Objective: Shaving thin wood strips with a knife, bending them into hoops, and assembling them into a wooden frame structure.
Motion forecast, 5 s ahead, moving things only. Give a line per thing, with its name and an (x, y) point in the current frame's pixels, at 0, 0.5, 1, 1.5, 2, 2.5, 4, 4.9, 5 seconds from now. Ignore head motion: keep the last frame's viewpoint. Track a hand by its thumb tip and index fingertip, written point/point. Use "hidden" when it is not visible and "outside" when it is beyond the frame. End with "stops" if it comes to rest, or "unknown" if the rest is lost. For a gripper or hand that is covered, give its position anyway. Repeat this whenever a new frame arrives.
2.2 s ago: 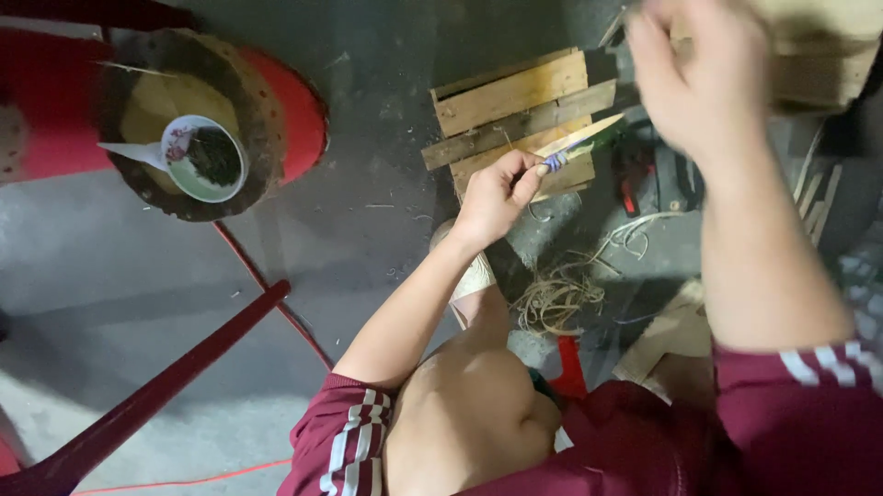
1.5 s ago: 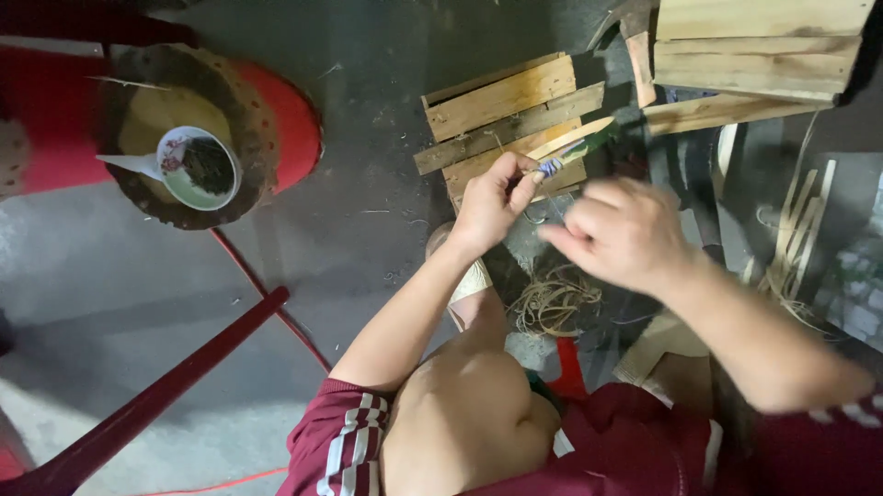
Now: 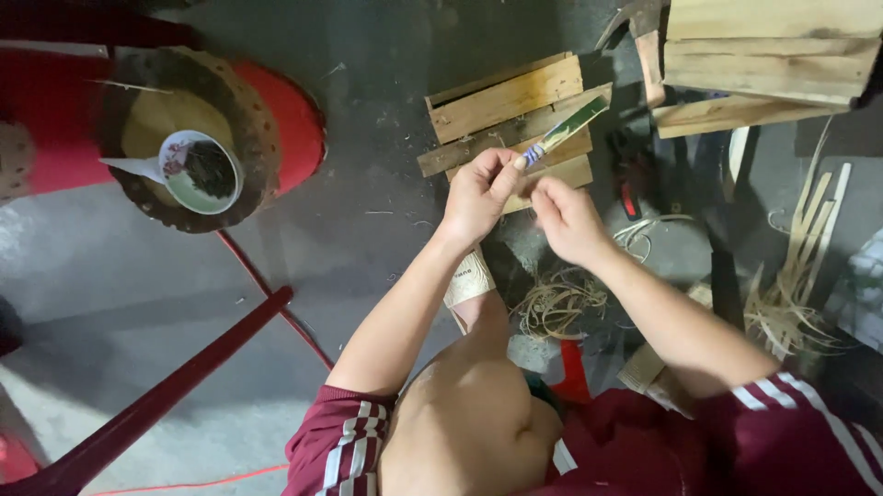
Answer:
green and tan bamboo hoop: (555, 138) (541, 155) (557, 171) (554, 161) (557, 142) (558, 148) (554, 160) (552, 144) (548, 141)
purple plastic string: (533, 157) (605, 49) (554, 184) (553, 170) (541, 198) (558, 217) (537, 136) (529, 159) (525, 165)
left hand: (523, 158)/(524, 162) (542, 184)/(534, 183) (546, 194)/(532, 190) (539, 175)/(532, 190) (525, 164)/(522, 170) (529, 172)/(526, 174) (536, 182)/(536, 174) (519, 165)/(522, 161) (512, 163)/(515, 158)
right hand: (531, 196)/(521, 189) (538, 162)/(569, 182) (526, 151)/(544, 157) (506, 133)/(505, 109) (553, 198)/(541, 202) (574, 254)/(575, 262) (530, 41)/(521, 69) (525, 196)/(526, 196) (526, 210)/(525, 224)

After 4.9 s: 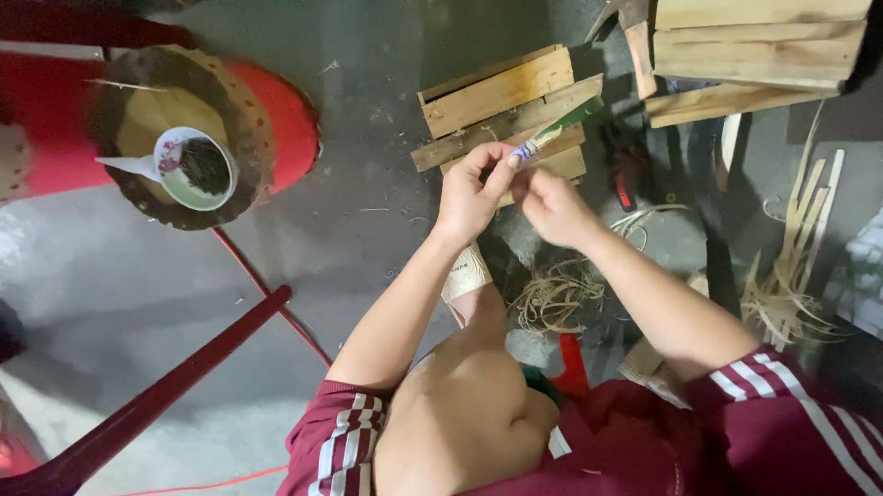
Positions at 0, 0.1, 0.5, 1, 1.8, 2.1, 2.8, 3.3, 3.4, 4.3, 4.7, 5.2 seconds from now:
green and tan bamboo hoop: (546, 136) (542, 134) (558, 147) (542, 163) (538, 127) (532, 128) (539, 173) (540, 163) (537, 157) (526, 170) stops
purple plastic string: (524, 153) (520, 159) (542, 167) (539, 170) (507, 147) (510, 166) (540, 181) (539, 173) (530, 167) stops
left hand: (514, 158)/(517, 154) (507, 156)/(510, 151) (535, 178)/(536, 182) (529, 182)/(523, 182) (499, 156)/(503, 153) (484, 152)/(489, 146) (533, 190)/(525, 189) (532, 182)/(531, 179) (525, 179)/(524, 176) (526, 188)/(523, 182) (523, 190)/(518, 185) (520, 179)/(516, 179)
right hand: (521, 190)/(522, 191) (521, 203)/(521, 217) (528, 180)/(541, 194) (516, 132)/(534, 152) (523, 176)/(517, 152) (534, 195)/(528, 194) (527, 140)/(520, 149) (528, 115)/(525, 117) (554, 112)/(549, 119) (527, 151)/(521, 163) (546, 146)/(541, 173) (530, 141)/(530, 165)

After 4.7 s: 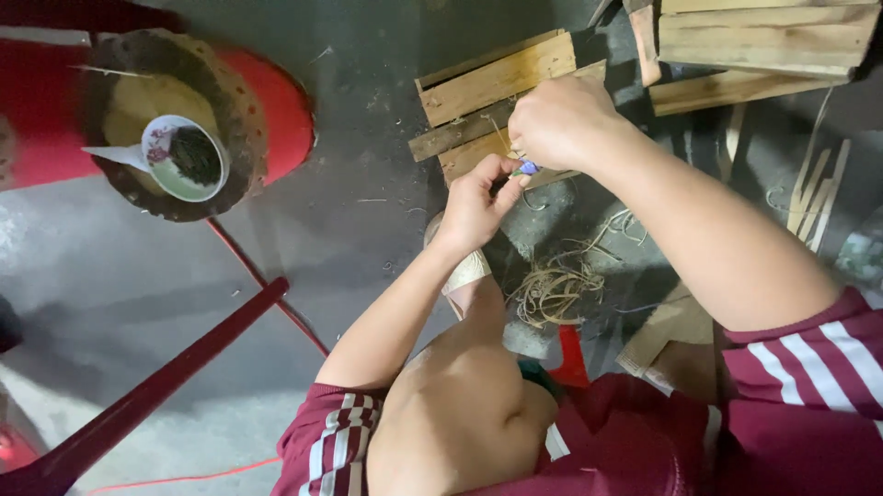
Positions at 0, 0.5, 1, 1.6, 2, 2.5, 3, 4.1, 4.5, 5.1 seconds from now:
green and tan bamboo hoop: (527, 164) (528, 159) (544, 160) (547, 134) (544, 134) (550, 157) (542, 128) (544, 217) (535, 152) (549, 146)
purple plastic string: (527, 167) (529, 160) (537, 161) (523, 155) (527, 173) (552, 190) (574, 226) (551, 250) (539, 178) (537, 176)
left hand: (523, 180)/(518, 175) (520, 169)/(516, 169) (533, 173)/(527, 159) (518, 168)/(514, 160) (521, 170)/(516, 164) (549, 200)/(544, 210) (552, 221)/(550, 207) (545, 257)/(539, 256) (536, 194)/(535, 196) (530, 152)/(519, 181)
right hand: (546, 134)/(541, 163) (530, 129)/(530, 154) (528, 138)/(524, 149) (539, 173)/(535, 159) (544, 190)/(538, 192) (568, 213)/(568, 224) (596, 246)/(593, 255) (596, 293)/(587, 316) (567, 165)/(572, 188) (561, 161)/(561, 176)

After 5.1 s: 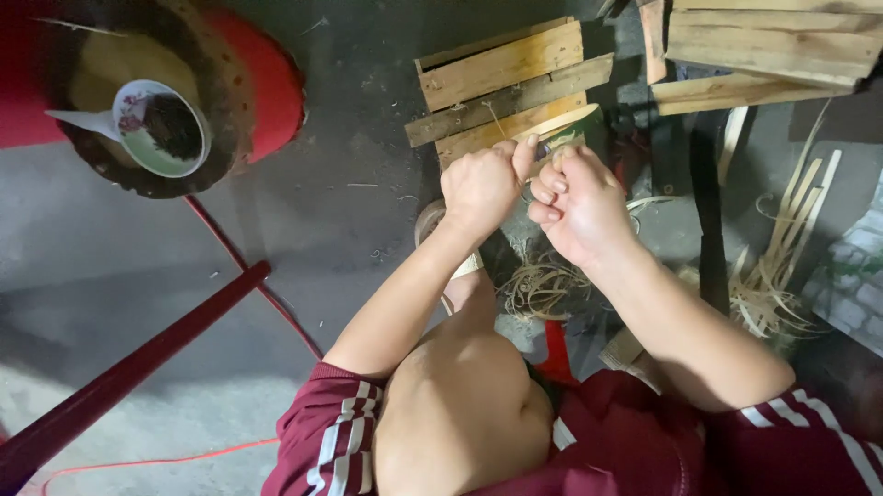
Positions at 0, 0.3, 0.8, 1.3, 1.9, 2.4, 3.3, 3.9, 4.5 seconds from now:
green and tan bamboo hoop: (549, 138) (554, 139) (514, 155) (525, 167) (535, 142) (529, 133) (516, 150) (490, 154) (533, 135)
purple plastic string: (535, 168) (544, 154) (534, 162) (526, 169) (498, 143) (505, 159) (531, 177) (523, 169) (514, 161)
left hand: (530, 143)/(515, 172) (533, 144)/(514, 165) (529, 160)/(513, 166) (515, 171)/(509, 178) (502, 160)/(500, 178) (494, 153)/(491, 174) (521, 179)/(514, 188) (516, 167)/(511, 180) (501, 148)/(500, 168)
right hand: (561, 153)/(560, 169) (563, 159)/(561, 174) (529, 115)/(522, 134) (495, 109)/(494, 114) (521, 177)/(508, 121) (508, 174)/(502, 186) (539, 148)/(547, 166) (507, 157)/(506, 155) (514, 204)/(503, 196)

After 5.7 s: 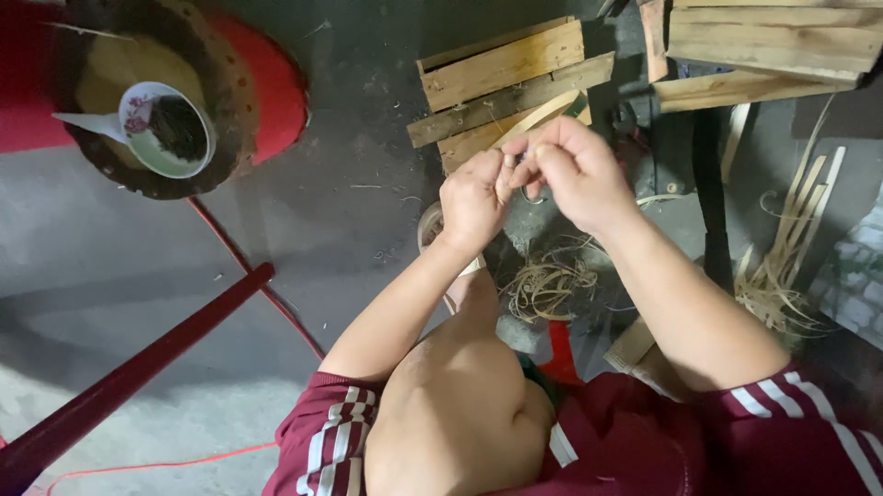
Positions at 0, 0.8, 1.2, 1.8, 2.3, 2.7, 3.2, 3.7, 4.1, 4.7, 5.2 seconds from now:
green and tan bamboo hoop: (535, 131) (533, 126) (529, 129) (527, 129) (506, 140) (509, 143) (514, 143) (503, 145) (508, 138) (490, 133) (507, 149)
purple plastic string: (520, 160) (525, 162) (525, 161) (526, 159) (516, 164) (520, 155) (512, 161) (511, 154) (514, 154) (502, 167) (501, 164)
left hand: (511, 163)/(504, 178) (513, 173)/(517, 176) (518, 168)/(523, 176) (520, 164)/(519, 159) (514, 155)/(516, 154) (516, 159)/(513, 160) (511, 143)/(516, 154) (503, 139)/(505, 154) (474, 133)/(482, 149) (472, 119)/(486, 143) (461, 136)/(466, 129)
right hand: (537, 148)/(530, 160) (534, 147)/(531, 138) (531, 157)/(516, 157) (542, 149)/(525, 151) (527, 159)/(517, 154) (528, 145)/(524, 143) (514, 156)/(511, 163) (518, 155)/(514, 153) (531, 157)/(526, 151) (533, 169)/(518, 170) (526, 175)/(517, 174)

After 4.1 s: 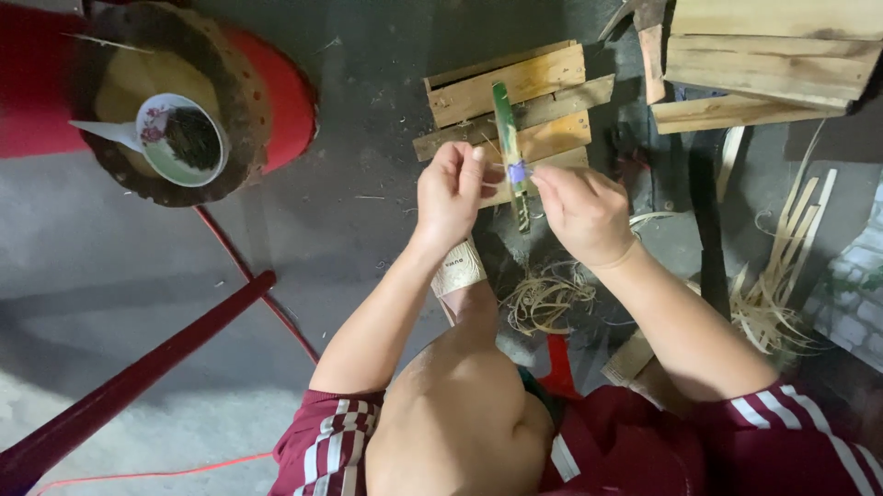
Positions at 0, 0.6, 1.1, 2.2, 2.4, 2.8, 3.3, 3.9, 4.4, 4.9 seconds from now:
green and tan bamboo hoop: (512, 157) (495, 151) (510, 167) (504, 155) (499, 162) (513, 166) (506, 170) (512, 159) (503, 172) (501, 174)
purple plastic string: (517, 172) (505, 184) (505, 181) (493, 186) (500, 183) (503, 187) (506, 182) (524, 186) (505, 183) (502, 182)
left hand: (479, 151)/(486, 166) (477, 137)/(491, 161) (466, 154)/(471, 147) (478, 155)/(485, 161) (481, 158)/(484, 156) (485, 162)/(489, 163) (492, 180)/(498, 182) (500, 191)/(504, 181) (504, 190)/(505, 179) (497, 185)/(495, 186)
right hand: (534, 175)/(529, 170) (535, 187)/(521, 187) (528, 192)/(520, 192) (522, 200)/(506, 199) (519, 191)/(519, 196) (502, 197)/(521, 216) (520, 181)/(514, 182) (514, 183)/(507, 178) (515, 181)/(509, 181) (512, 189)/(508, 195)

